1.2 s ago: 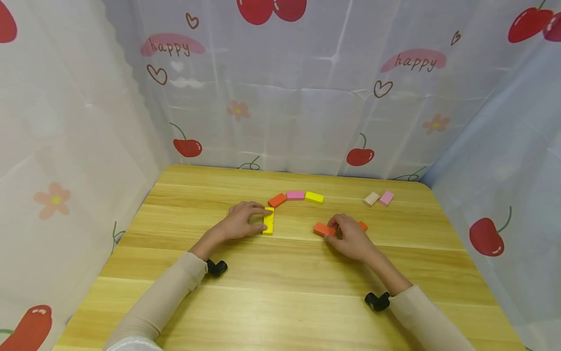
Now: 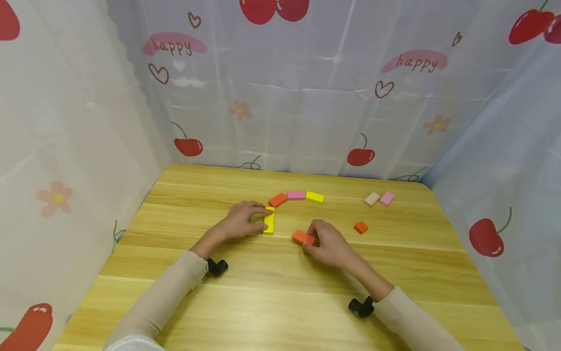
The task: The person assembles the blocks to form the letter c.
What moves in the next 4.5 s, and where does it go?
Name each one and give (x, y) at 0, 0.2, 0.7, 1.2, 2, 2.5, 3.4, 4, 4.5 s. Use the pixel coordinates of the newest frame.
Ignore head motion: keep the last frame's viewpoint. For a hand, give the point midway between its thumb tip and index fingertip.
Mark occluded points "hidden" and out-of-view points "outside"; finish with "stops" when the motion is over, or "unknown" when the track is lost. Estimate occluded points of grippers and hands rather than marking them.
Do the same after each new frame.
long orange block: (303, 238) (299, 240) (288, 242) (281, 243) (276, 243) stops
right hand: (309, 242) (304, 244) (293, 246) (287, 248) (280, 247) (279, 247) (299, 236) (338, 220) (361, 214)

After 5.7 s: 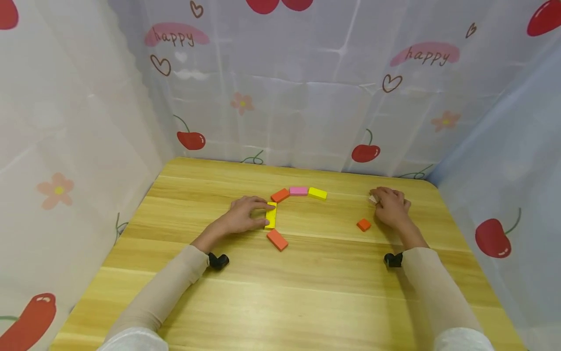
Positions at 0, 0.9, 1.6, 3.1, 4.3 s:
natural wood block: (373, 198) (372, 197) (369, 198) (357, 207) (341, 217)
right hand: (378, 197) (377, 199) (375, 200) (362, 209) (346, 220)

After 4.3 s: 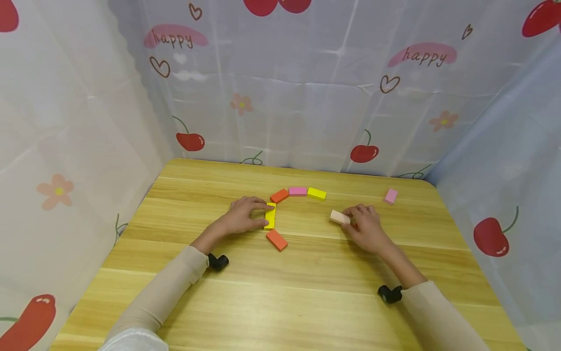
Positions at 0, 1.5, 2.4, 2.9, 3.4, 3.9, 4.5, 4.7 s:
natural wood block: (340, 217) (322, 232) (312, 242) (306, 246) (300, 250) stops
right hand: (345, 220) (326, 235) (317, 244) (310, 249) (305, 253) (302, 253) (306, 251) (312, 247)

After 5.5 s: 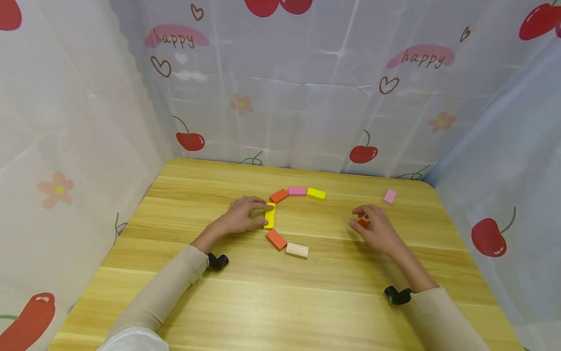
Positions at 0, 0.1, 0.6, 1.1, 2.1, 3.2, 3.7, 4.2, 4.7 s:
pink block: (390, 196) (390, 196) (390, 196) (390, 196) (390, 197) (385, 201) (382, 204) (377, 211) (373, 215)
right hand: (354, 219) (357, 217) (380, 209) (392, 201) (395, 201) (391, 204) (387, 208) (382, 214) (378, 219)

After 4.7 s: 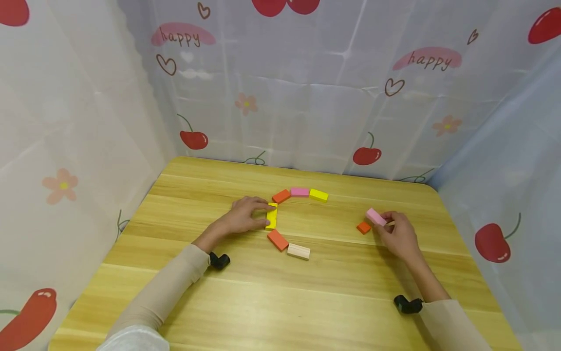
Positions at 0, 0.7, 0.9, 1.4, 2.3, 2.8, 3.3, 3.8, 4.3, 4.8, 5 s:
pink block: (376, 217) (367, 228) (365, 230) (354, 236) (333, 251) (326, 253) stops
right hand: (381, 222) (373, 231) (370, 233) (360, 238) (339, 250) (331, 252) (328, 252) (328, 252) (334, 247) (353, 238) (361, 234)

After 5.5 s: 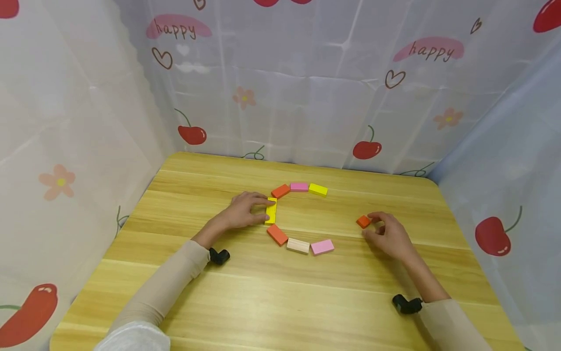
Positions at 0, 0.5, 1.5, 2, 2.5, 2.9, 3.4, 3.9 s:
small square orange block: (364, 221) (364, 220) (361, 223) (355, 228) (348, 231) (344, 232) (338, 235) (336, 235)
right hand: (368, 223) (366, 221) (366, 225) (358, 230) (352, 233) (347, 235) (342, 237) (340, 238)

